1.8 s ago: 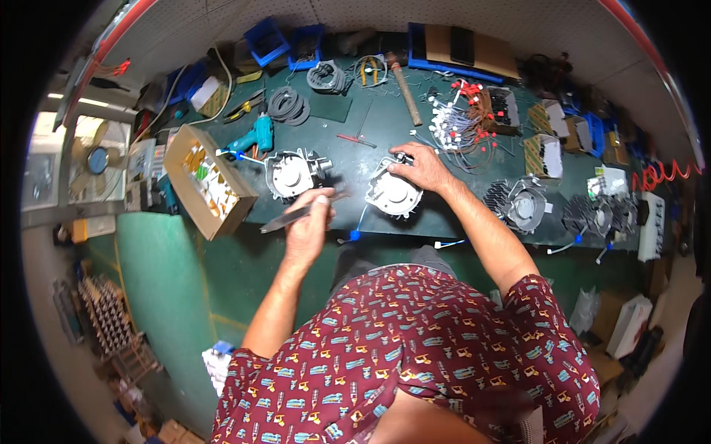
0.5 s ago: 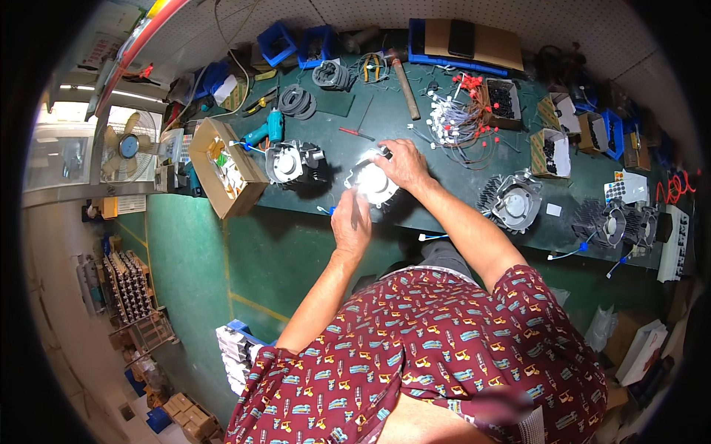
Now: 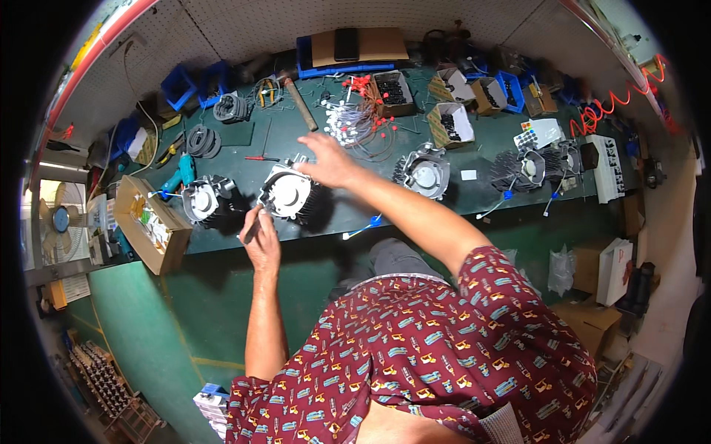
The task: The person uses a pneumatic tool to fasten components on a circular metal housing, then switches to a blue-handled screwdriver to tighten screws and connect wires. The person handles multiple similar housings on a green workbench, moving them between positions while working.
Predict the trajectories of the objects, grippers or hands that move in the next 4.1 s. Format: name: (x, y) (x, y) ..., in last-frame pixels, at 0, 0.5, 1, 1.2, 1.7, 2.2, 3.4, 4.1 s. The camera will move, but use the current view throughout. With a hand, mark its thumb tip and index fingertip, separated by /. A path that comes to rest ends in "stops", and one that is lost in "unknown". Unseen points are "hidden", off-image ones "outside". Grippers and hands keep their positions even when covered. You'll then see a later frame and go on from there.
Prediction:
long metal tweezers: (254, 225) (329, 242) (367, 207) (350, 189) (386, 209) (376, 208) (479, 169) (505, 192)
left hand: (261, 213)/(262, 207) (358, 207)/(362, 200) (390, 190)/(386, 193) (378, 183)/(379, 190) (398, 192)/(395, 192) (400, 184)/(399, 181) (498, 169)/(494, 178) (517, 182)/(515, 178)
right hand: (299, 169)/(303, 140) (411, 166)/(404, 148) (402, 166)/(396, 153) (400, 167)/(395, 154) (397, 167)/(394, 155) (452, 152)/(450, 128) (507, 158)/(502, 150) (503, 157)/(500, 148)

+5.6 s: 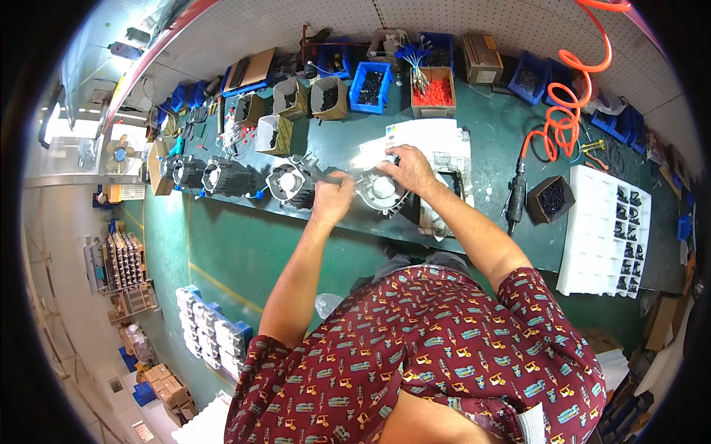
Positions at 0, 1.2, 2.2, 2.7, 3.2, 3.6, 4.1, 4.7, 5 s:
long metal tweezers: (329, 179) (355, 203) (497, 160) stops
left hand: (350, 178)/(352, 184) (385, 194)/(391, 190) (344, 223)/(343, 211) (340, 212)/(342, 213) (372, 186)/(375, 186) (370, 186)/(375, 185) (358, 196)/(361, 193) (354, 205)/(354, 191) (356, 203)/(358, 196)
right hand: (379, 166)/(389, 156) (389, 184)/(384, 165) (344, 235)/(348, 236) (336, 231)/(336, 239) (342, 242)/(351, 247) (398, 167)/(413, 153) (389, 172)/(397, 158) stops

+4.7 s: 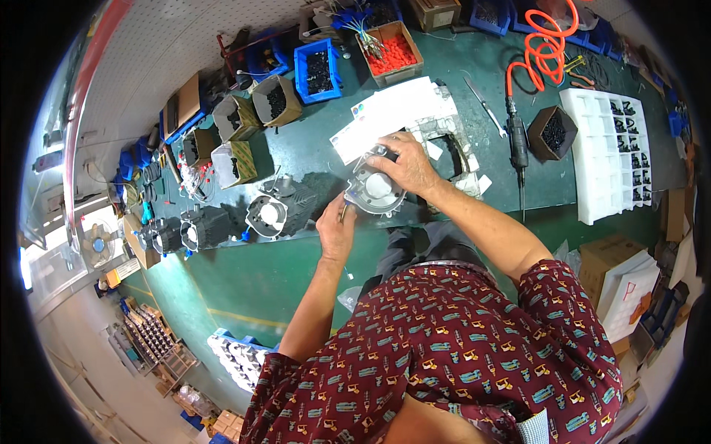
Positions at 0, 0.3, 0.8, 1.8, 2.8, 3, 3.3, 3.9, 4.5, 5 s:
left hand: (350, 207)/(345, 192) (351, 205)/(351, 196) (350, 206)/(350, 202) (345, 206)/(350, 211) (352, 204)/(359, 213) (350, 202)/(353, 215) (353, 202)/(360, 209) (352, 203)/(365, 206) (261, 234)/(248, 225) (264, 229)/(265, 220)
right hand: (372, 164)/(376, 144) (373, 166)/(377, 145) (370, 168)/(371, 147) (372, 169)/(376, 148) (374, 168)/(375, 147) (375, 169)/(375, 148) (371, 167)/(368, 148) (365, 167)/(363, 147) (313, 183)/(318, 164) (263, 245)/(264, 247)

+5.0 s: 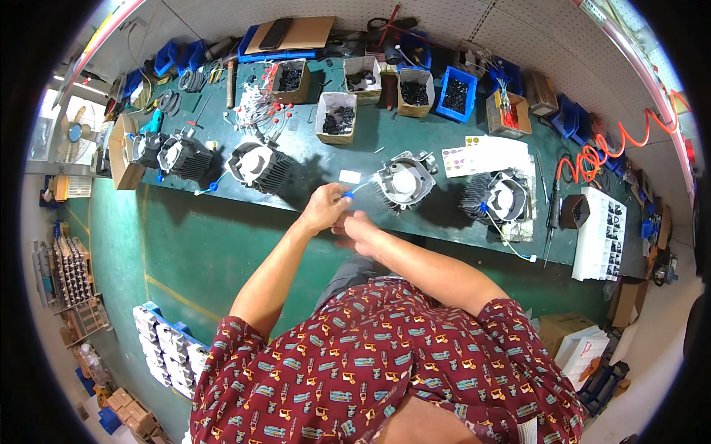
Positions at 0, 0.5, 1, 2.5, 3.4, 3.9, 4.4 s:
left hand: (348, 200)/(348, 191) (352, 204)/(346, 198) (363, 188)/(361, 184) (358, 191)/(359, 186) (353, 200)/(355, 192) (354, 199)/(356, 188) (353, 196)/(355, 183)
right hand: (332, 216)/(330, 220) (331, 210)/(323, 215) (351, 216)/(354, 224) (400, 166)/(405, 155) stops

